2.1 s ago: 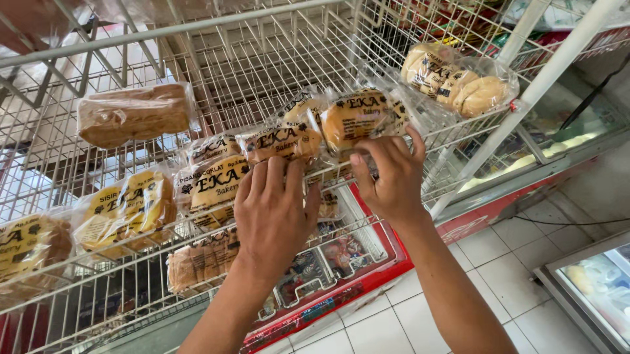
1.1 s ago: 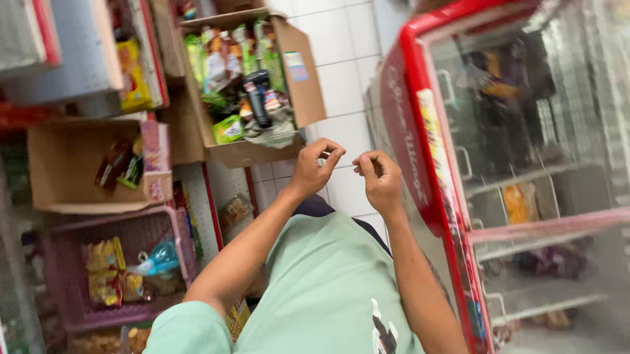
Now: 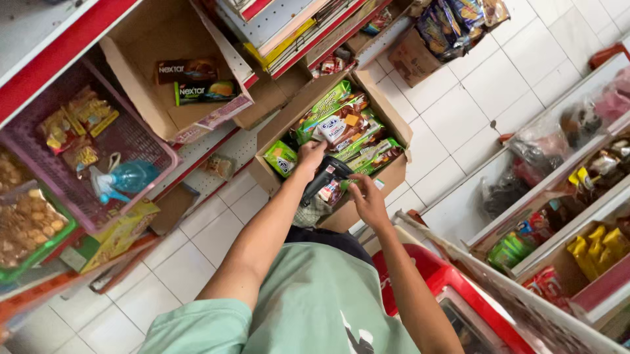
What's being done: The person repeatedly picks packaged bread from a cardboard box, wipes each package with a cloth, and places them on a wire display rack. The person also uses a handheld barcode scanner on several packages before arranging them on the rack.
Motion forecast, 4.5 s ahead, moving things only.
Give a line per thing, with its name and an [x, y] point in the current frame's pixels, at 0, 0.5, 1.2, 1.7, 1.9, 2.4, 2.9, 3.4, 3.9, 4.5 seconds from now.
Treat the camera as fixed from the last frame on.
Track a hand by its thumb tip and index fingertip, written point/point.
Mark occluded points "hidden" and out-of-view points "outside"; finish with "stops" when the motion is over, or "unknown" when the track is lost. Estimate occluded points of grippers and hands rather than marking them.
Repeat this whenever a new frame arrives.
brown and white Gery Malkist cracker pack: [343, 125] [343, 125] [337, 141] [311, 151] [307, 155] [269, 183] [282, 169] [290, 151] [275, 138] [275, 139]
black handheld barcode scanner: [327, 177] [327, 177] [327, 177] [327, 177] [327, 177] [331, 175] [348, 174] [351, 176] [325, 175] [315, 181]
left hand: [326, 141]/[324, 148] [317, 155]/[317, 153] [320, 154]/[310, 143] [309, 157]/[292, 146] [293, 162]/[292, 150] [250, 183]/[271, 175] [272, 178]/[278, 163] [271, 165]/[278, 140] [268, 162]/[265, 137] [272, 165]/[266, 144]
right hand: [352, 186]/[352, 178] [360, 142]/[378, 122] [353, 151]/[361, 140] [331, 159]/[338, 141] [325, 172]/[328, 149] [310, 193]/[313, 179] [350, 191]/[359, 173] [325, 193]/[328, 175] [295, 198]/[297, 192] [279, 200]/[282, 197]

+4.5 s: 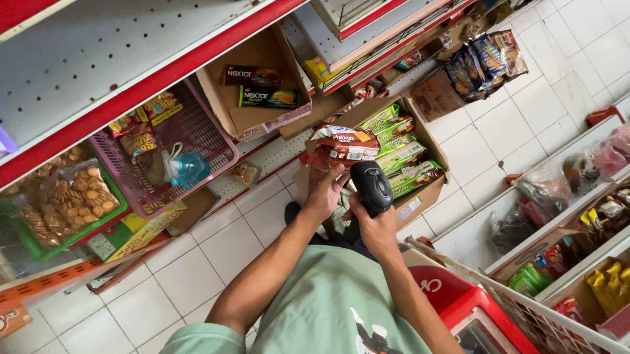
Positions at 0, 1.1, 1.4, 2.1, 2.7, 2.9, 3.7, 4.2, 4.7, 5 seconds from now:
brown and white Gery Malkist cracker pack: [344, 145] [309, 223] [314, 214] [397, 170] [383, 176] [363, 161] [371, 163] [482, 78] [523, 39] outside
black handheld barcode scanner: [370, 189] [381, 168] [381, 168] [381, 168] [381, 168] [381, 168] [381, 168] hidden hidden hidden
gray-green wiping cloth: [338, 218] [340, 209] [357, 193] [397, 141] [385, 143] [379, 153] [400, 148] [378, 150] stops
left hand: [341, 168]/[334, 149] [306, 228]/[291, 228] [308, 214]/[292, 213] [403, 167]/[378, 163] [373, 181]/[354, 161] [350, 169]/[354, 147] [373, 185]/[350, 172] [486, 107]/[448, 100] [510, 77]/[489, 71] [560, 30]/[532, 13]
right hand: [351, 199]/[352, 197] [347, 228]/[343, 205] [371, 192]/[371, 185] [411, 142]/[405, 137] [406, 144]/[394, 134] [416, 164]/[403, 148] [427, 151]/[415, 131] [498, 64]/[481, 55] [542, 34]/[538, 15] [566, 3]/outside

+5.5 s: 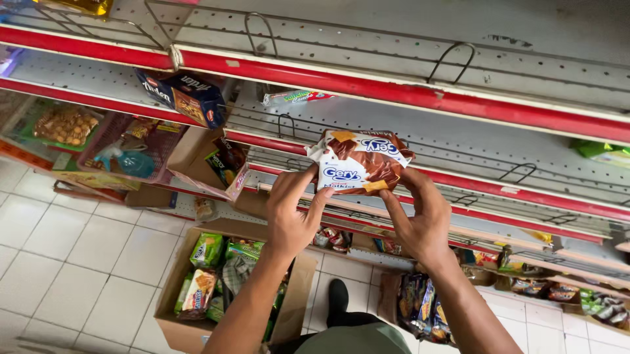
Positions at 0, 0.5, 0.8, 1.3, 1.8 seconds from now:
brown and white Gery Malkist cracker pack: [360, 161] [421, 117] [447, 59] [446, 26] [432, 23]
left hand: [331, 187]/[317, 165] [373, 150]/[355, 125] [387, 110]/[357, 101] [383, 79]/[368, 69] [372, 73]/[326, 41]
right hand: [384, 194]/[400, 169] [445, 172]/[484, 157] [464, 124]/[507, 119] [468, 94]/[486, 75] [453, 90]/[536, 77]

